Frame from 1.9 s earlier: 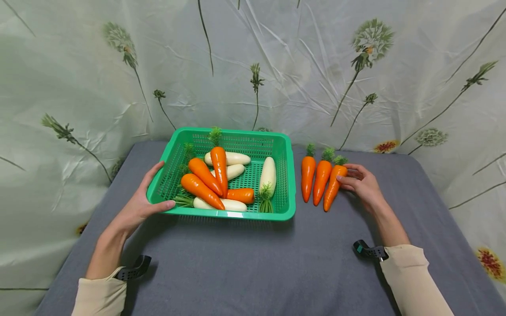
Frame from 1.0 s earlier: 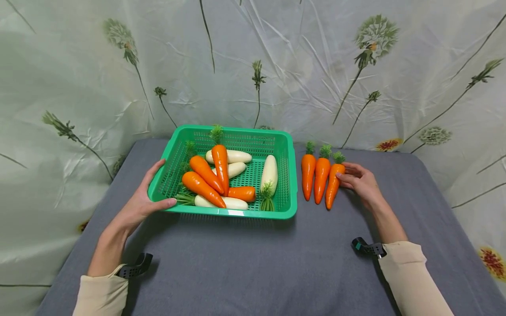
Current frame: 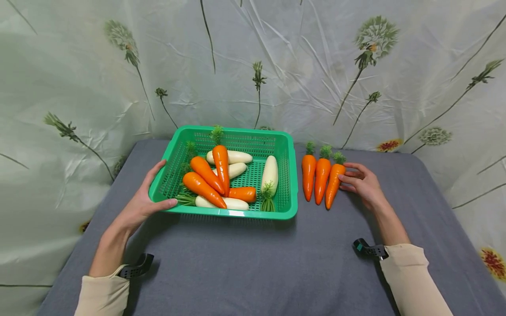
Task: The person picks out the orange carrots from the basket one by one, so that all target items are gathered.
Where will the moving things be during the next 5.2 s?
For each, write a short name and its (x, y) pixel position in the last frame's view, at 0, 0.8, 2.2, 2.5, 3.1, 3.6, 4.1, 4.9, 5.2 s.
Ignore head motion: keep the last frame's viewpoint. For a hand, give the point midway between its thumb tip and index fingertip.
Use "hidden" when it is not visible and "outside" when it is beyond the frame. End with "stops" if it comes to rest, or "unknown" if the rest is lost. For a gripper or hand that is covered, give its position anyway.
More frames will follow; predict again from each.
orange carrot: (334, 183) (337, 185) (343, 187) stops
right hand: (340, 170) (343, 166) (297, 154) (285, 154) (265, 157) (248, 161) (234, 165) (221, 169) (219, 173)

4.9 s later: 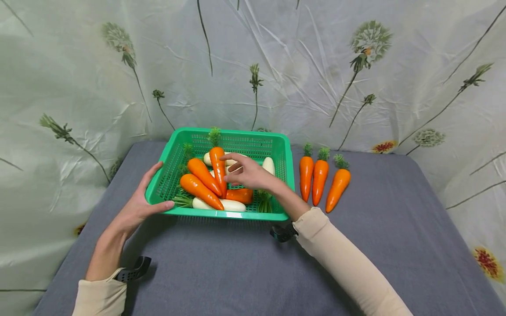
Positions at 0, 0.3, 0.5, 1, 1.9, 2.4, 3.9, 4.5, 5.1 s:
orange carrot: (218, 168) (219, 168) (219, 168) (222, 169) (235, 156) (252, 151) (303, 148) (327, 158) (348, 177)
right hand: (218, 170) (216, 174) (214, 178) (214, 183) (228, 167) (244, 160) (296, 158) (320, 167) (340, 186)

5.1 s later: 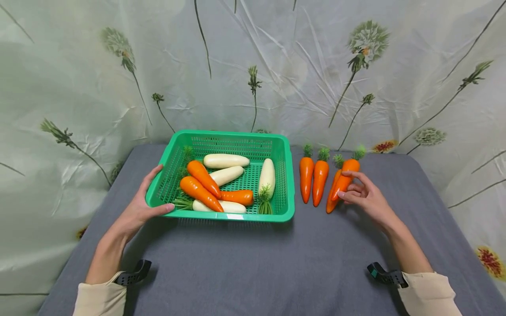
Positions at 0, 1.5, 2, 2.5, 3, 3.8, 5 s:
orange carrot: (346, 177) (344, 188) (344, 187) (344, 189) (350, 189) stops
right hand: (339, 186) (340, 190) (342, 184) (343, 181) (337, 178) (296, 167) (237, 180)

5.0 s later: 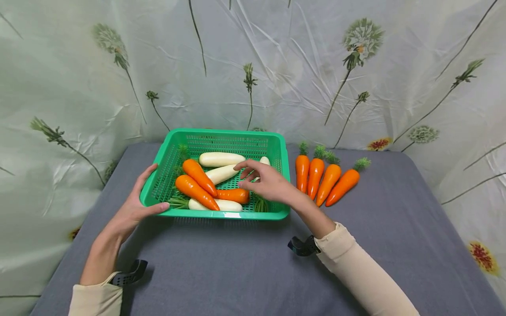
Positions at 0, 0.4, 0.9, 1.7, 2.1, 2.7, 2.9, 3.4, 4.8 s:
orange carrot: (198, 176) (198, 176) (198, 176) (198, 175) (199, 175) (208, 178) (214, 177) (225, 164) (276, 151)
right hand: (233, 179) (220, 182) (206, 186) (201, 190) (199, 193) (206, 194) (209, 193) (217, 181) (271, 161)

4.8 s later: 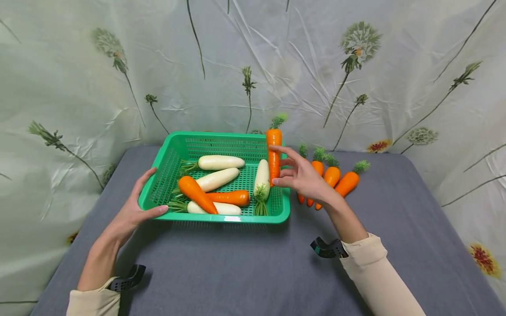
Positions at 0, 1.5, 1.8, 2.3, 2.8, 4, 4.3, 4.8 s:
orange carrot: (274, 154) (316, 158) (323, 163) (334, 169) (344, 179) (349, 188) stops
right hand: (269, 163) (315, 166) (322, 171) (332, 178) (341, 188) (346, 195) stops

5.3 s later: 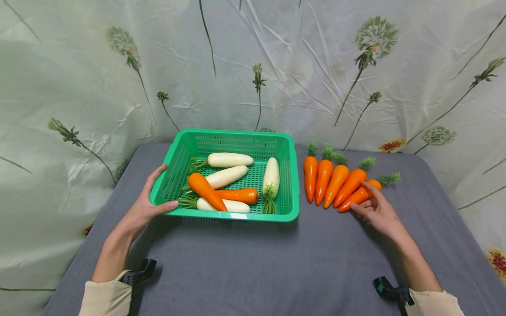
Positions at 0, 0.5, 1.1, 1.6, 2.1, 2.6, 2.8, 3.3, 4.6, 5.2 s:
right hand: (356, 194) (358, 191) (343, 183) (322, 178) (296, 176) (275, 176) (267, 175) (244, 182) (207, 196) (212, 193)

